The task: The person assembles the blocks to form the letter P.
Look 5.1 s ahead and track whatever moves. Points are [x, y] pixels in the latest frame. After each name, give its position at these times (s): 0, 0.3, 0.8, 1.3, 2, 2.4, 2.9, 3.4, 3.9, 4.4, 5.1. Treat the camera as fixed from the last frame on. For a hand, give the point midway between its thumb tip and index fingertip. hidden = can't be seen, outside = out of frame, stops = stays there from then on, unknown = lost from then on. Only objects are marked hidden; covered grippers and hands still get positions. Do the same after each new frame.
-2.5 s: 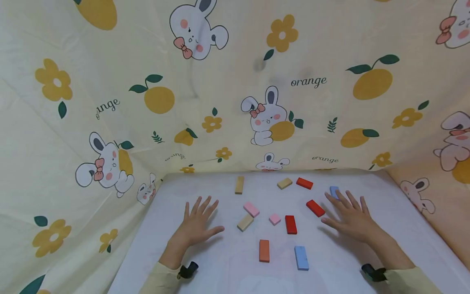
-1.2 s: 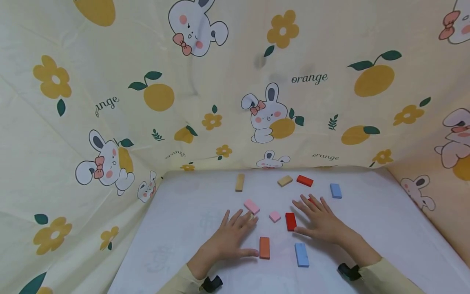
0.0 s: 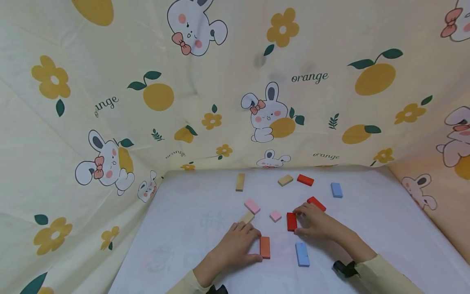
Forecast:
red rectangular block: [292, 221] [291, 221] [277, 221] [266, 225] [263, 230] [262, 232] stops
right hand: [297, 225] [297, 223] [283, 223] [273, 227] [269, 232] [269, 233] [269, 234] [269, 234] [270, 217] [265, 206] [257, 204]

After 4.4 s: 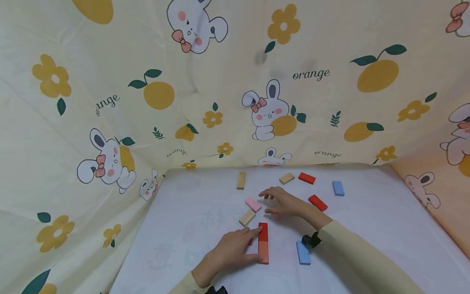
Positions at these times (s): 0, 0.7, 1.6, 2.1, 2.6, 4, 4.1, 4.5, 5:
pink rectangular block: [253, 204] [253, 204] [259, 207] [262, 212] [262, 214] [263, 217] stops
right hand: [266, 204] [258, 203] [264, 207] [268, 213] [268, 214] [268, 217] [268, 217] [264, 215] [257, 215]

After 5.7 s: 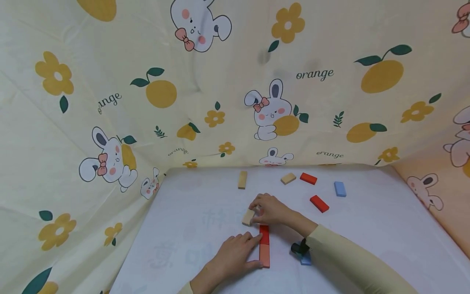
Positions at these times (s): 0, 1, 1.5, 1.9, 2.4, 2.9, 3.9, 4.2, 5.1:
tan wooden block: [248, 217] [249, 217] [256, 210] [260, 202] stops
right hand: [255, 216] [254, 217] [261, 209] [265, 203] stops

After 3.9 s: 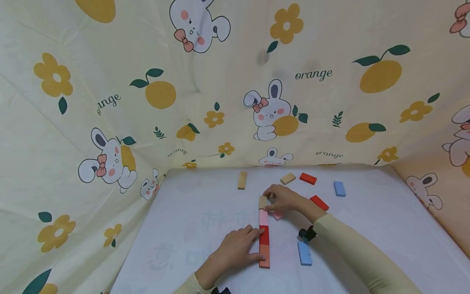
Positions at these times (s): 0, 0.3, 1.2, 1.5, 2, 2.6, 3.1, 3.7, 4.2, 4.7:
left hand: [269, 245] [269, 245] [268, 245] [269, 242] [269, 238] [271, 232] stops
right hand: [268, 203] [267, 203] [268, 203] [267, 202] [267, 198] [262, 187] [259, 181] [253, 181] stops

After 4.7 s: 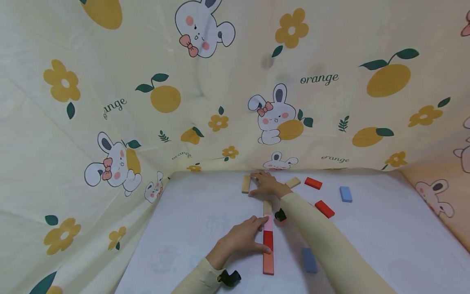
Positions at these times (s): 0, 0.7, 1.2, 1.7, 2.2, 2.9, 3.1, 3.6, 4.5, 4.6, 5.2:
long tan wooden block: [246, 184] [247, 185] [256, 186] [267, 187] [267, 189] stops
right hand: [254, 184] [254, 184] [262, 185] [272, 187] [273, 190] [274, 191] [274, 192] [273, 190] [273, 190] [273, 189] [286, 180]

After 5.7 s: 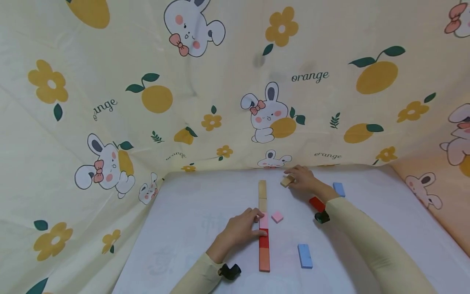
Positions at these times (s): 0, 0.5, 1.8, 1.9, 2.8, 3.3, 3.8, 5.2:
tan wooden block: [286, 181] [285, 182] [274, 183] stops
red rectangular block: [308, 179] [308, 179] [308, 179] [308, 179] [308, 179] [308, 179] [307, 179] [293, 182]
right hand: [291, 180] [291, 181] [278, 183] [278, 182] [278, 182] [293, 179] [309, 179] [296, 184]

